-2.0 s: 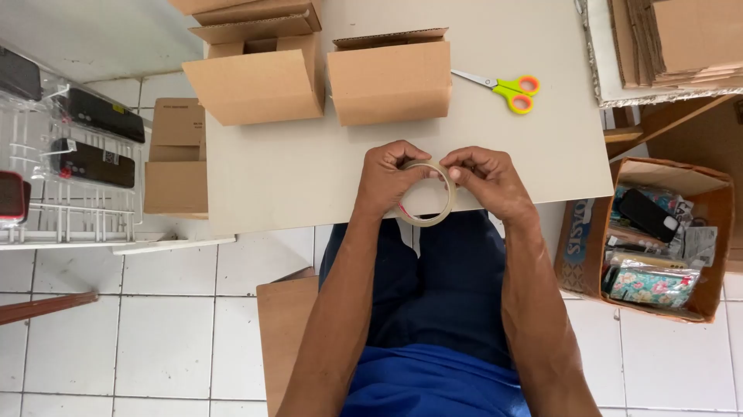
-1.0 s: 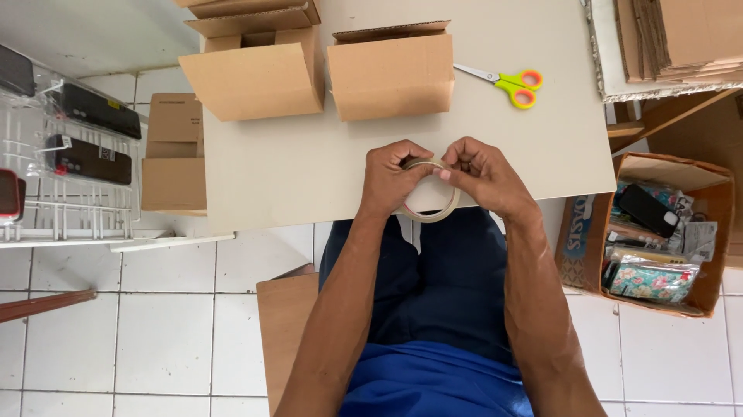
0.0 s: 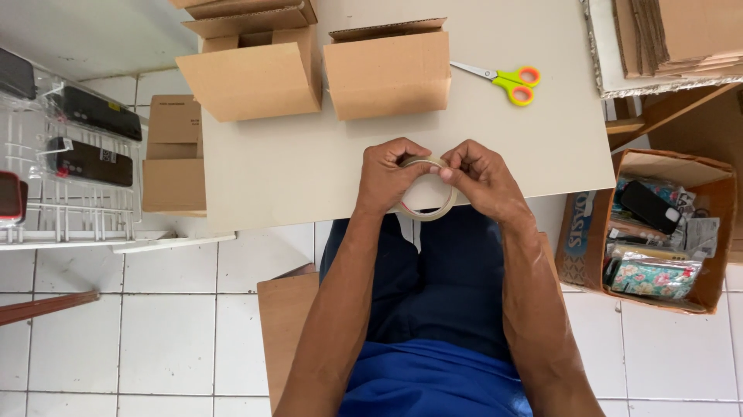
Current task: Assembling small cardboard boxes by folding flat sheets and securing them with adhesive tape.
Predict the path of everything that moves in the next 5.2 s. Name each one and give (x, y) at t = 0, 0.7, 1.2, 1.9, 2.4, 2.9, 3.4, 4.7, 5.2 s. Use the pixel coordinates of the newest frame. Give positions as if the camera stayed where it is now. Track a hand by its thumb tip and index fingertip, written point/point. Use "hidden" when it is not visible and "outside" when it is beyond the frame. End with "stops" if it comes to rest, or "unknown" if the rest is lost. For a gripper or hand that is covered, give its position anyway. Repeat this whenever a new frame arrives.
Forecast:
roll of clear tape: (426, 189) (424, 194) (427, 192) (425, 193) (427, 189) (427, 181) (428, 182) (430, 227) (413, 204)
left hand: (439, 164)/(429, 150) (441, 175)/(434, 157) (443, 170)/(435, 153) (441, 172)/(435, 153) (441, 167)/(432, 149) (438, 159)/(430, 142) (460, 217)/(451, 146) (451, 222)/(452, 194) (423, 174)/(435, 161)
right hand: (440, 171)/(445, 169) (448, 165)/(442, 167) (459, 158)/(449, 162) (453, 159)/(445, 165) (469, 156)/(460, 164) (459, 174)/(472, 159) (464, 167)/(463, 163) (478, 162)/(494, 128) (531, 102)/(522, 91)

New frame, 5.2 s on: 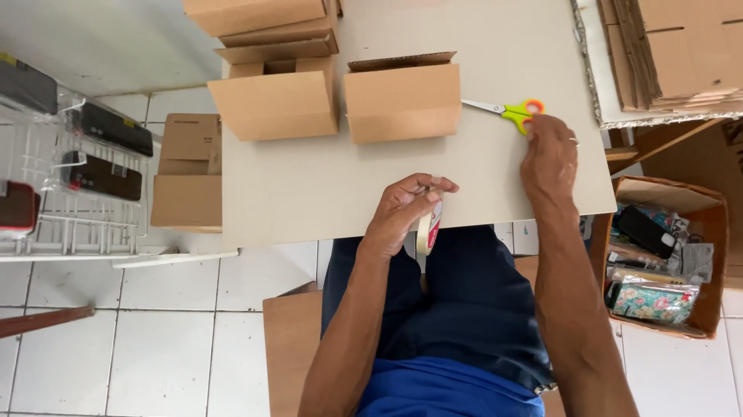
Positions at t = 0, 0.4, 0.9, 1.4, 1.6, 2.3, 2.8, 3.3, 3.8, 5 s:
roll of clear tape: (428, 224) (427, 215) (421, 211) (427, 213) (428, 214) (434, 212) (437, 214) stops
yellow and orange scissors: (512, 112) (519, 115) (534, 126) (529, 144) (519, 176) (509, 190) (506, 182) (503, 183) (503, 184) (509, 188)
left hand: (439, 196)/(450, 183) (428, 176)/(440, 171) (409, 174)/(427, 169) (416, 187)/(430, 171) (419, 188)/(432, 171) (434, 209)/(433, 177) (437, 210)/(439, 176) (437, 211)/(440, 176) (439, 214)/(441, 175) (439, 218)/(441, 180)
right hand: (535, 131)/(527, 121) (531, 128)/(531, 126) (541, 145)/(546, 126) (545, 158)/(538, 144) (537, 204)/(521, 172) (536, 198)/(508, 183) (533, 192)/(507, 177) (528, 189)/(502, 176) (529, 190)/(503, 178) (534, 195)/(507, 181)

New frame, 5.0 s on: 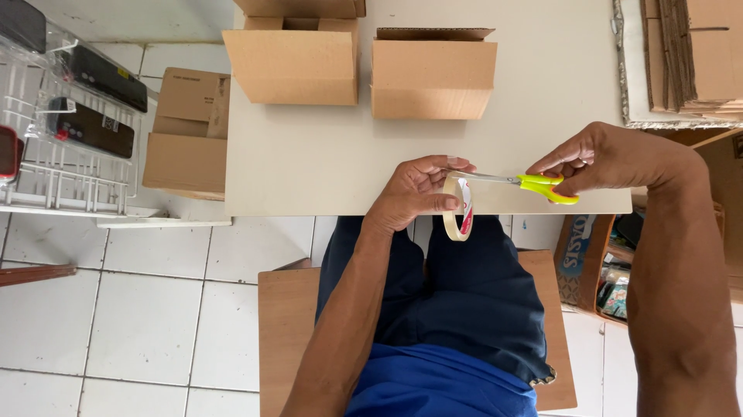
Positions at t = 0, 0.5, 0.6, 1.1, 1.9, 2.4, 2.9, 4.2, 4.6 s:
roll of clear tape: (459, 207) (459, 208) (459, 208) (458, 207) (459, 209) (459, 210) (459, 208) (468, 202) (473, 192)
yellow and orange scissors: (531, 183) (523, 181) (524, 181) (536, 179) (528, 180) (525, 180) (557, 151) (559, 139) (559, 139)
left hand: (458, 207)/(464, 167) (459, 207)/(464, 168) (459, 207)/(465, 168) (458, 207)/(463, 169) (457, 209)/(464, 168) (458, 210)/(465, 168) (459, 207)/(465, 163) (465, 209)/(457, 143) (472, 208)/(462, 151)
right hand: (556, 192)/(527, 175) (548, 192)/(521, 174) (546, 192)/(520, 174) (561, 188)/(537, 171) (554, 190)/(526, 173) (549, 189)/(522, 173) (576, 170)/(571, 152) (499, 152)/(495, 148) (467, 224)/(472, 201)

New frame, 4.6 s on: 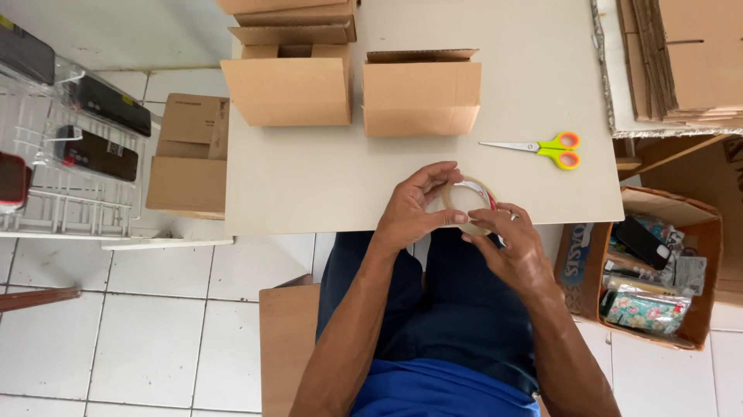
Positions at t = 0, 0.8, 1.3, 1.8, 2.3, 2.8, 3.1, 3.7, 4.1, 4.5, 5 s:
roll of clear tape: (469, 205) (529, 118) (537, 118) stops
small cardboard box: (421, 95) (425, 96) (429, 110) (448, 142) (457, 154) stops
left hand: (469, 220)/(457, 166) (428, 88)/(425, 54) (437, 122)/(430, 99) (438, 159)/(435, 136) (465, 172)/(453, 147) (471, 172)/(464, 95) (463, 187)/(466, 109) (456, 177)/(445, 123) (459, 189)/(443, 134) (463, 194)/(447, 135) (456, 190)/(442, 134)
right hand: (465, 237)/(468, 214) (504, 138)/(540, 101) (462, 137)/(502, 106) (485, 131)/(525, 98) (485, 120)/(517, 89) (487, 117)/(516, 89) (486, 115)/(515, 89) (487, 120)/(499, 96) (492, 119)/(505, 99) (482, 120)/(508, 95) (501, 131)/(495, 125)

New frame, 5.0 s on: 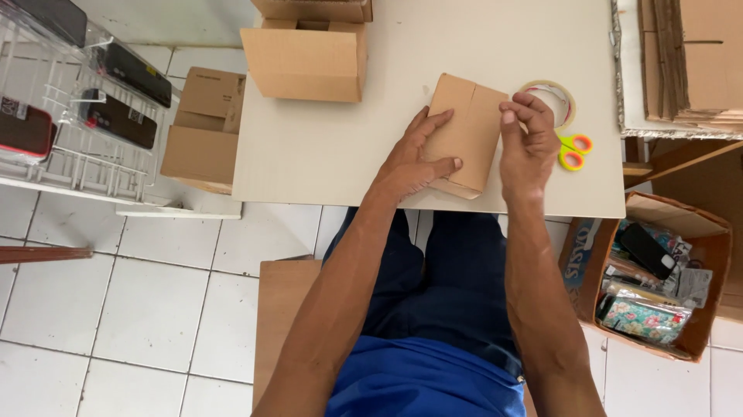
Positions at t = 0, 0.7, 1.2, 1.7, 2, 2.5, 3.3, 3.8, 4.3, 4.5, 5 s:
small cardboard box: (462, 136) (469, 134) (451, 132) stops
left hand: (460, 168)/(451, 112) (508, 167)/(480, 123) (467, 171)/(468, 130) (467, 169)/(476, 103) (468, 167)/(482, 102) (472, 167)/(484, 100) (474, 164)/(485, 100) (477, 167)/(485, 102) (482, 159)/(484, 102) (485, 156)/(480, 107) (490, 153)/(475, 114)
right hand: (509, 112)/(504, 105) (517, 92)/(517, 88) (495, 91)/(490, 94) (500, 91)/(490, 94) (499, 91)/(491, 94) (485, 90)/(489, 91) (491, 91)/(487, 97) (498, 94)/(487, 124) (502, 87)/(505, 127) (501, 91)/(490, 123) (502, 91)/(489, 127)

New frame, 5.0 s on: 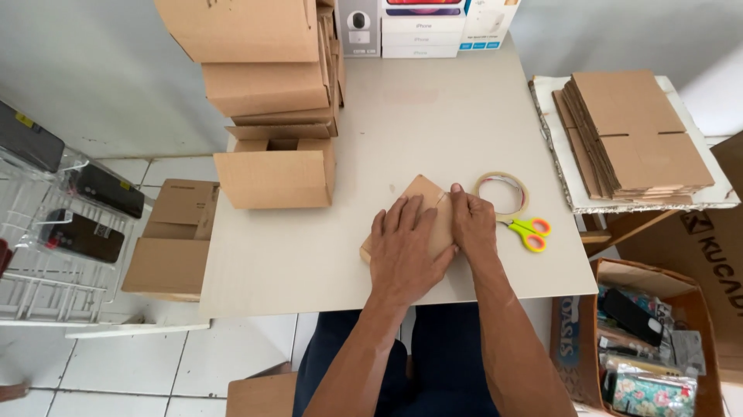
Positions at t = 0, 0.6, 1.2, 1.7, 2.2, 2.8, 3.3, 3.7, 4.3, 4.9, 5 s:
small cardboard box: (413, 226) (413, 226) (414, 225) (415, 228) (416, 226) (415, 225) (415, 225) (417, 226) (423, 227) (410, 207) (408, 204)
left hand: (453, 247)/(434, 212) (453, 246)/(434, 212) (442, 233)/(430, 217) (441, 236)/(430, 219) (441, 234)/(432, 218) (441, 233)/(432, 218) (440, 234)/(431, 217) (442, 234)/(432, 217) (418, 223)/(418, 209) (411, 252)/(413, 226) (415, 252)/(411, 219)
right hand: (456, 188)/(451, 219) (455, 188)/(450, 217) (458, 188)/(447, 210) (458, 191)/(449, 212) (459, 190)/(450, 211) (458, 188)/(448, 210) (458, 187)/(448, 210) (463, 185)/(447, 188) (404, 292)/(444, 236) (440, 252)/(435, 217) (439, 246)/(434, 217)

